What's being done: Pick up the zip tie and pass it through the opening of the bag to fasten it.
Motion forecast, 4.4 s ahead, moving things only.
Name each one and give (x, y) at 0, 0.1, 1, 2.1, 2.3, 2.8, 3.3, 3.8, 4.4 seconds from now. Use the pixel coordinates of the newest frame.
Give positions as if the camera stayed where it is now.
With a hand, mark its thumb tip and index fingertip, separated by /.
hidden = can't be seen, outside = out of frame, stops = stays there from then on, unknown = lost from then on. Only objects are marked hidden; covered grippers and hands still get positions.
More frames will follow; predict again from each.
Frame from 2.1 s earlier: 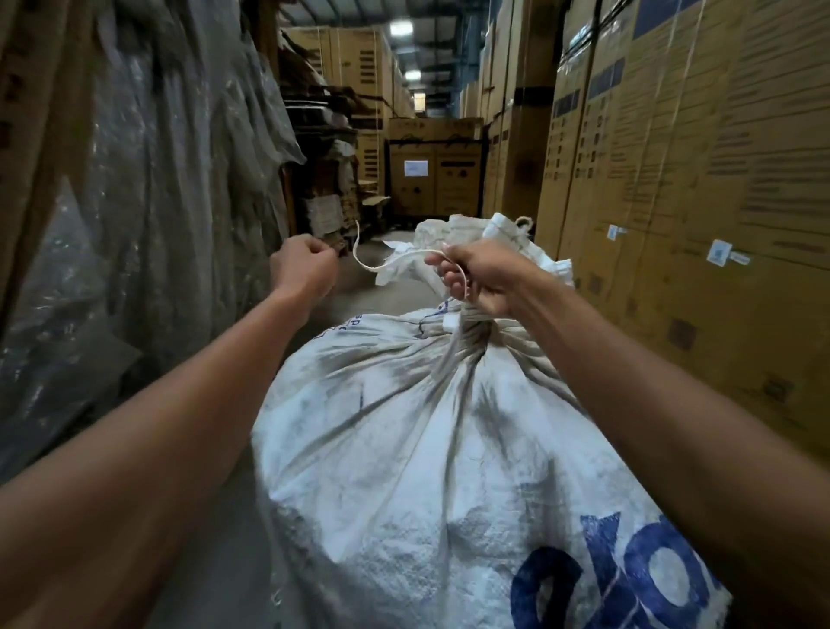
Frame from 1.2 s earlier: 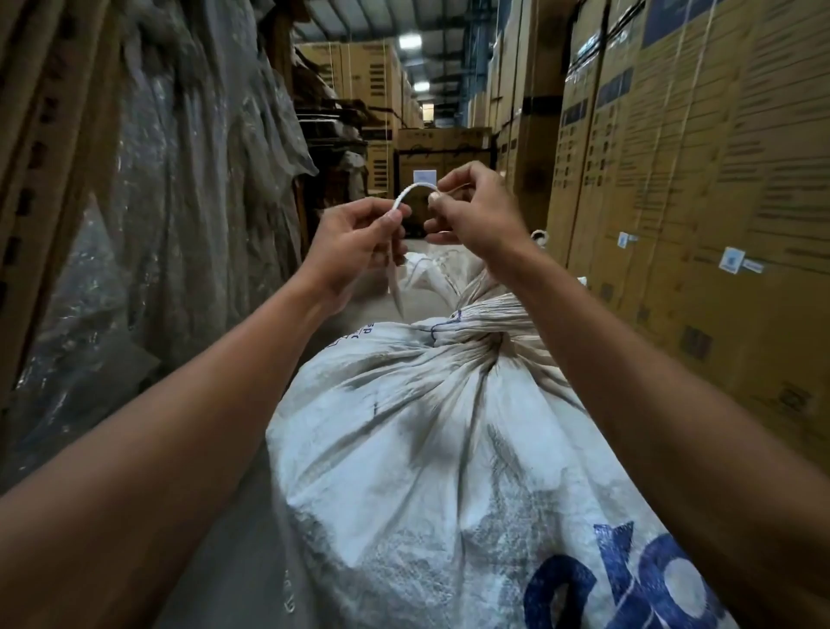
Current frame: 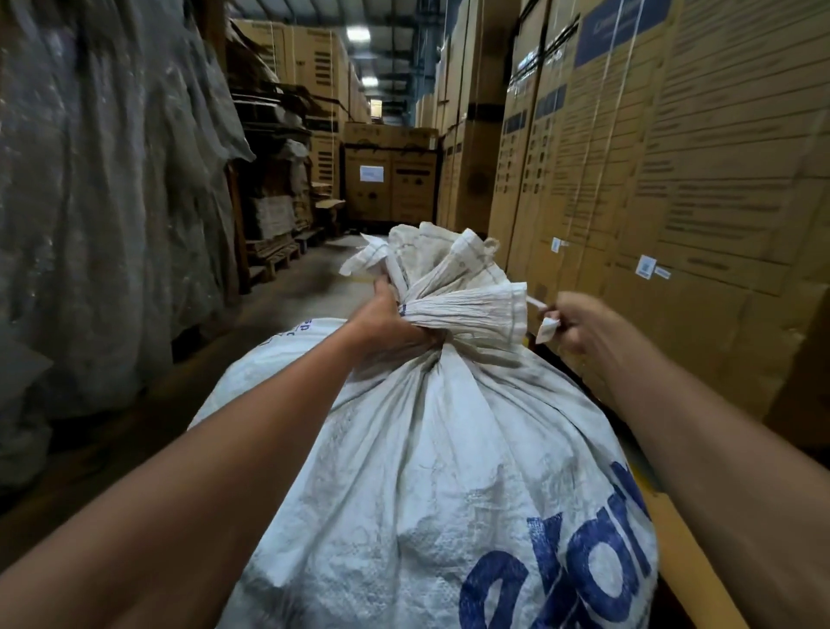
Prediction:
white zip tie: (539, 307) (536, 330) (447, 374) (455, 376) (451, 376) (424, 348) (444, 357) (455, 362) (466, 370)
white woven sack with blue lettering: (434, 460) (434, 462) (422, 465) (417, 465) (419, 465) (423, 467) (424, 468) stops
left hand: (446, 341)/(388, 273) (446, 334)/(393, 279) (424, 314)/(400, 310) (381, 329)/(384, 325) (380, 328)/(382, 328) (380, 339)/(395, 349) (428, 360)/(418, 357) (435, 355)/(436, 364) (451, 363)/(448, 371)
right hand: (564, 319)/(549, 312) (543, 329)/(524, 319) (440, 340)/(438, 348) (397, 311)/(406, 326) (395, 317)/(403, 339) (394, 328)/(415, 352) (412, 325)/(405, 345) (423, 331)/(416, 355) (416, 325)/(427, 367)

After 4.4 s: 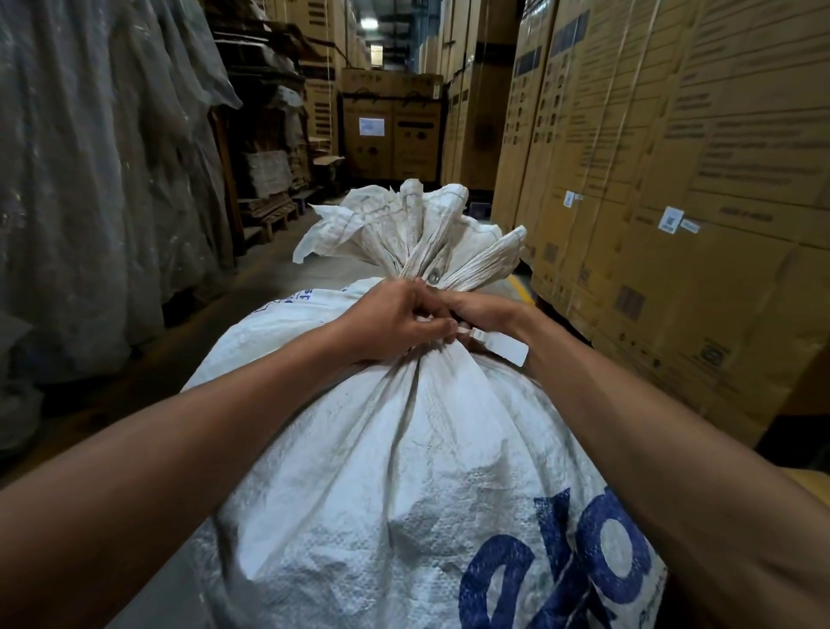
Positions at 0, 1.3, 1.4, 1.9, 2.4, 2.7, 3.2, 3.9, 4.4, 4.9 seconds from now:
white zip tie: (469, 333) (471, 336) (472, 337) (466, 332) (451, 335) (423, 331) (419, 326) (429, 320) (414, 324) (406, 320)
left hand: (452, 326)/(449, 334) (456, 331)/(450, 316) (458, 336)/(454, 321) (463, 329)/(449, 330) (445, 334)/(441, 330) (418, 326)/(424, 322) (427, 291)/(425, 315) (418, 316)/(412, 317) (407, 321)/(398, 324) (392, 315)/(386, 319)
right hand: (412, 283)/(426, 330) (426, 259)/(439, 302) (430, 253)/(435, 300) (470, 312)/(455, 323) (478, 348)/(479, 350) (495, 357)/(497, 358) (447, 330)/(445, 338) (447, 328)/(447, 346) (418, 324)/(447, 344) (397, 322)/(431, 340)

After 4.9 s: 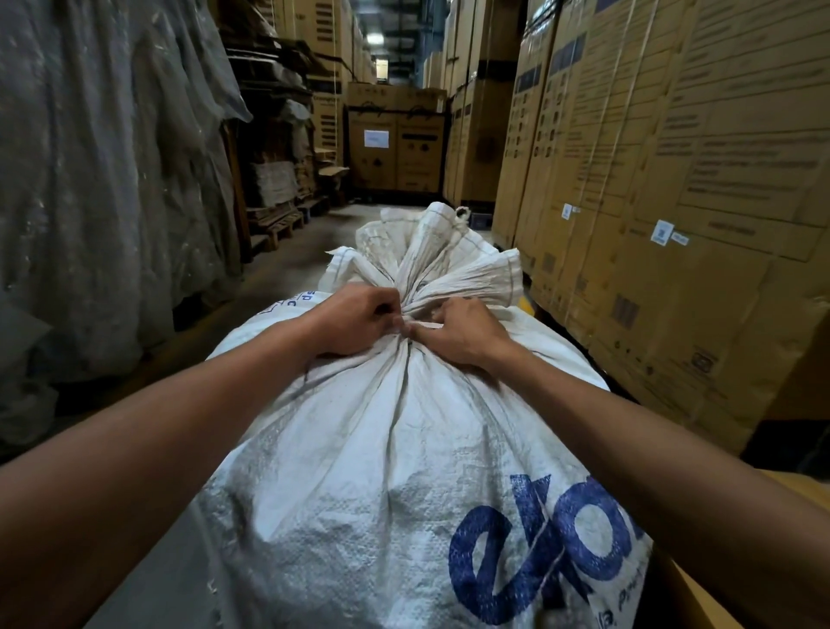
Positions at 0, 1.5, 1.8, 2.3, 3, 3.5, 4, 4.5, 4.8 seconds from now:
white zip tie: (409, 323) (387, 296) (391, 301) (403, 310) (404, 311) (406, 315) stops
left hand: (395, 319)/(389, 322) (357, 290)/(366, 291) (386, 268)/(365, 262) (392, 296)/(395, 287) (394, 321)/(399, 322) (386, 310)/(400, 316) (388, 304)/(398, 310) (405, 316)/(404, 314) (397, 317)/(399, 317)
right hand: (400, 325)/(431, 343) (417, 331)/(416, 312) (418, 332)/(421, 314) (419, 332)/(422, 311) (422, 335)/(421, 311) stops

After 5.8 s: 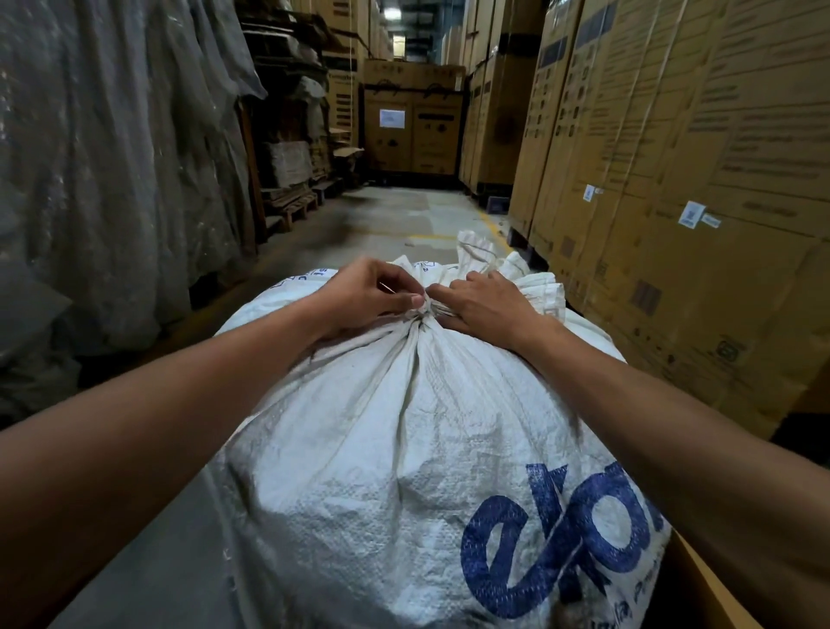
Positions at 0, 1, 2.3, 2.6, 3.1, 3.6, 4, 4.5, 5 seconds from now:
white zip tie: (423, 302) (417, 298) (417, 295) (421, 291) (445, 314) (452, 330) (432, 298) (428, 305) (429, 315)
left hand: (420, 303)/(418, 300) (431, 298)/(406, 280) (430, 306)/(413, 294) (426, 308)/(410, 299) (446, 323)/(446, 320) (446, 333)/(458, 332) (426, 282)/(422, 281) (425, 301)/(415, 299) (423, 305)/(417, 303)
right hand: (434, 315)/(430, 289) (433, 317)/(431, 292) (435, 316)/(436, 296) (450, 320)/(434, 277) (459, 297)/(443, 270) (453, 327)/(434, 277) (449, 335)/(438, 282) (441, 338)/(438, 290) (445, 299)/(429, 292)

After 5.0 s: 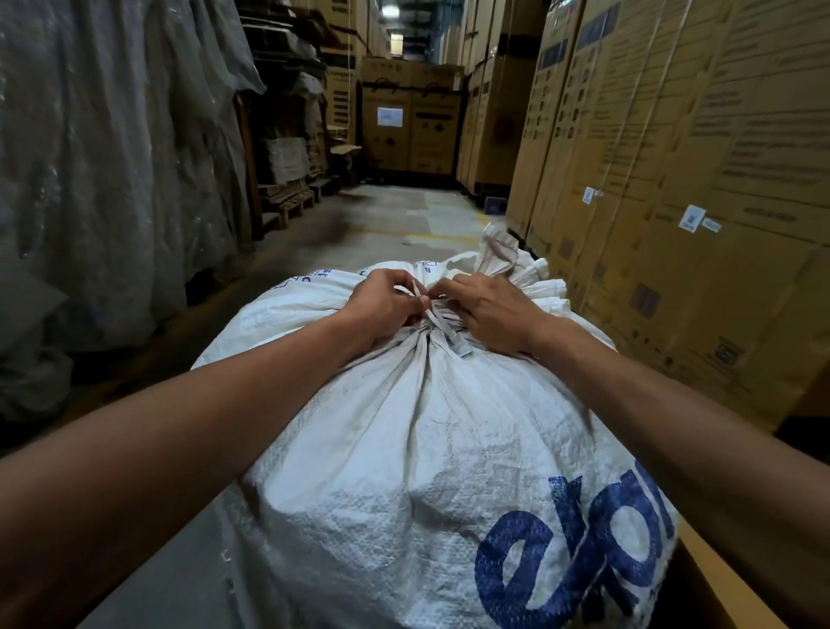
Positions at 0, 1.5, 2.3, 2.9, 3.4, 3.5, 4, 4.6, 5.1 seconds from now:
left hand: (428, 305)/(422, 303) (427, 300)/(408, 303) (424, 300)/(423, 303) (421, 315)/(428, 316) (422, 305)/(427, 320) (424, 306)/(429, 322) (435, 296)/(429, 315) (454, 294)/(423, 295) (436, 301)/(445, 290)
right hand: (451, 299)/(434, 292) (444, 295)/(437, 289) (442, 294)/(435, 287) (440, 296)/(435, 290) (441, 301)/(444, 287) (441, 302)/(443, 290) (442, 305)/(440, 293) (437, 301)/(444, 291) (448, 297)/(455, 288)

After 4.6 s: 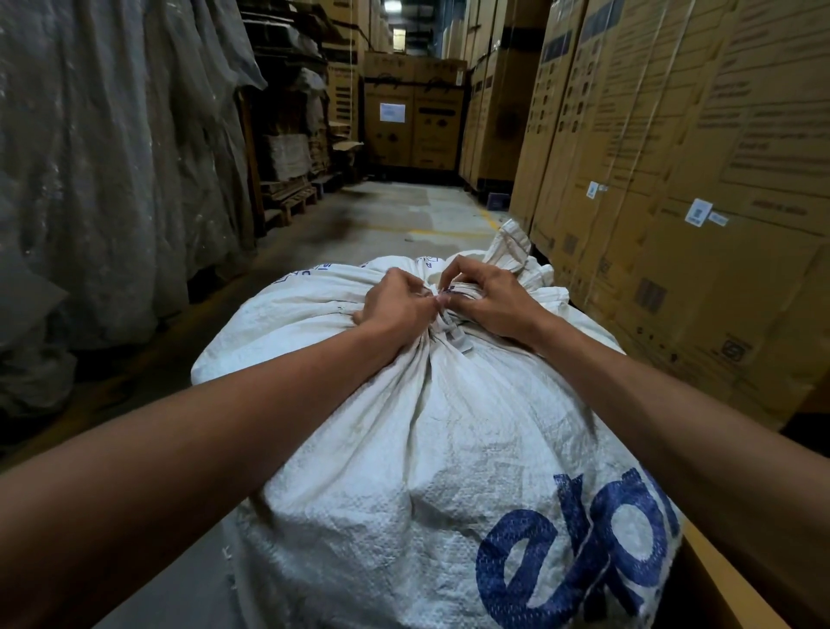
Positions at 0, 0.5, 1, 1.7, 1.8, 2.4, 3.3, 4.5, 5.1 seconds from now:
white zip tie: (440, 307) (443, 300) (441, 299) (443, 297) (444, 299) (446, 302) (414, 298) (427, 274) (427, 274)
left hand: (454, 290)/(424, 291) (437, 297)/(445, 286) (439, 300)/(446, 286) (446, 295)/(444, 270) (448, 295)/(453, 277) (454, 293)/(449, 287) (394, 274)/(393, 277) (425, 219)/(414, 212) (451, 233)/(457, 203)
right hand: (437, 297)/(444, 287) (449, 293)/(456, 283) (451, 294)/(437, 284) (448, 295)/(448, 294) (451, 296)/(450, 297) (446, 304)/(439, 298) (422, 302)/(419, 292) (453, 265)/(453, 256) (422, 242)/(430, 229)

